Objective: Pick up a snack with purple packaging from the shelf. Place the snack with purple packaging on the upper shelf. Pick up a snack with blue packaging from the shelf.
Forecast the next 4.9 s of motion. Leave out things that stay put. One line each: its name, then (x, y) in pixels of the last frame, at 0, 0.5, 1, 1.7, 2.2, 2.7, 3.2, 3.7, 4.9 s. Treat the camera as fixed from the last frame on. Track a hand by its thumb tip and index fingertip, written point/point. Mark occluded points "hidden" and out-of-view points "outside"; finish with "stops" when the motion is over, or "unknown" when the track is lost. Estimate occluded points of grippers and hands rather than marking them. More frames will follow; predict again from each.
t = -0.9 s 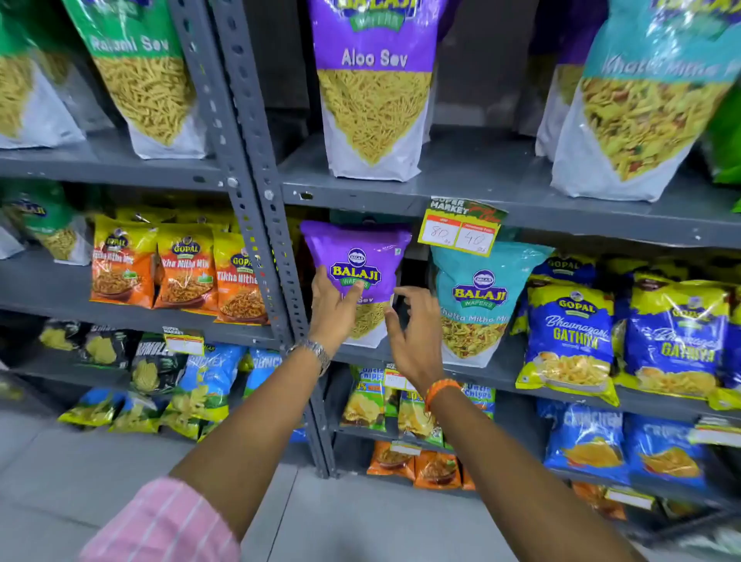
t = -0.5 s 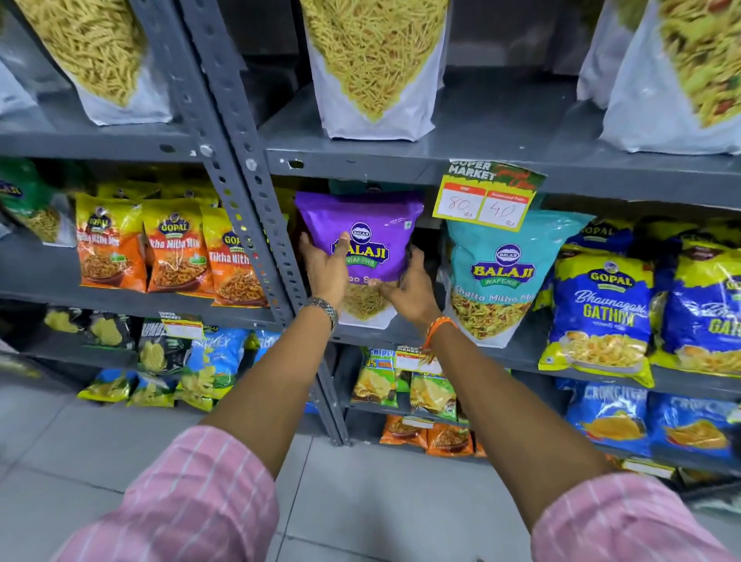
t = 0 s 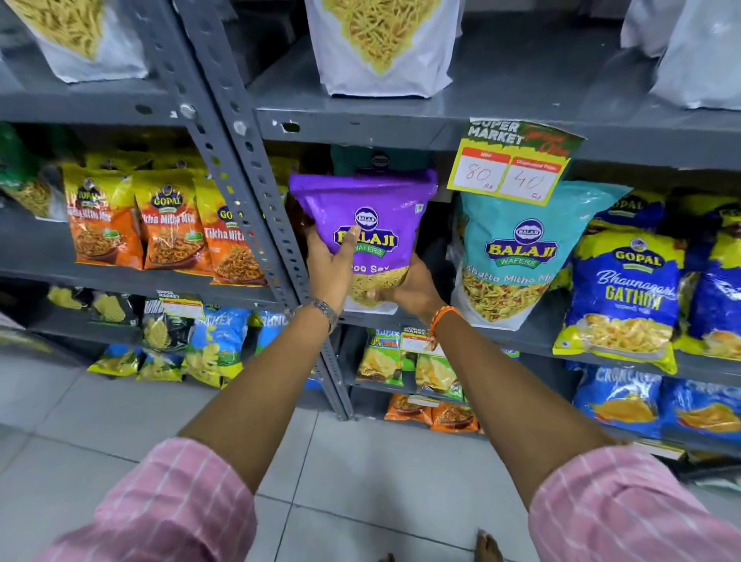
purple Balaji Aloo Sev packet: (365, 241) (355, 307) (535, 132) outside outside outside stops
teal Balaji Khatta Mitha Mix packet: (706, 49) (706, 49) (706, 49) (706, 49) (706, 49) (706, 49) outside outside (371, 273)
left hand: (355, 230)/(337, 223) (346, 308)/(308, 279) (546, 102)/outside outside outside outside outside outside (382, 346)/(351, 294)
right hand: (365, 298)/(386, 256) (378, 384)/(383, 329) (517, 304)/(545, 217) outside outside outside outside outside (393, 252)/(393, 235)

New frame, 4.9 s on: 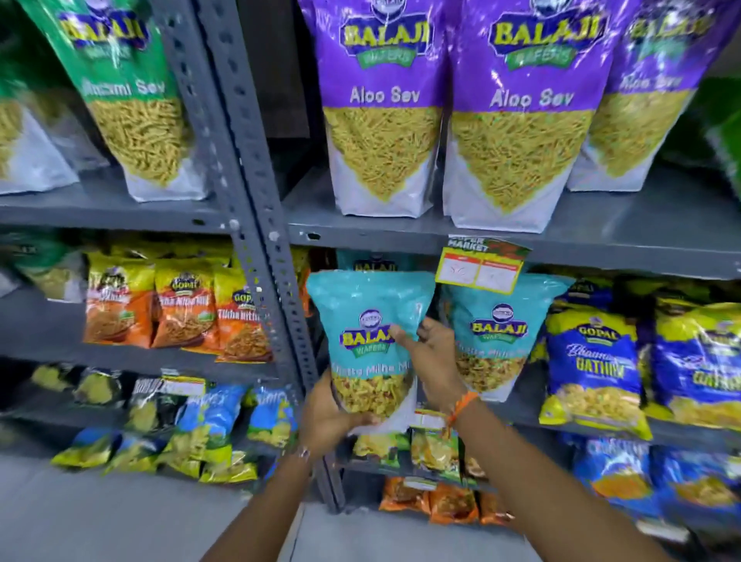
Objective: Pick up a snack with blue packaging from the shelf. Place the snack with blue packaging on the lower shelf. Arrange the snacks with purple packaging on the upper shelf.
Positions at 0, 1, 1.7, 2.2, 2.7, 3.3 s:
purple Balaji Aloo Sev packet: (527, 93) (527, 93) (527, 93) (525, 95) (682, 74) (700, 94)
teal Balaji Khatta Mitha Mix packet: (372, 350) (373, 319) (384, 317) stops
left hand: (384, 418)/(353, 370) (374, 375)/(348, 332) (452, 267)/(409, 208) (504, 217)/(455, 157) (653, 204)/(593, 147) (673, 210)/(618, 150)
right hand: (392, 331)/(391, 317) (392, 312)/(398, 300) (596, 166)/(660, 136) (555, 116)/(567, 86) (715, 94)/(724, 62) (732, 123)/(720, 98)

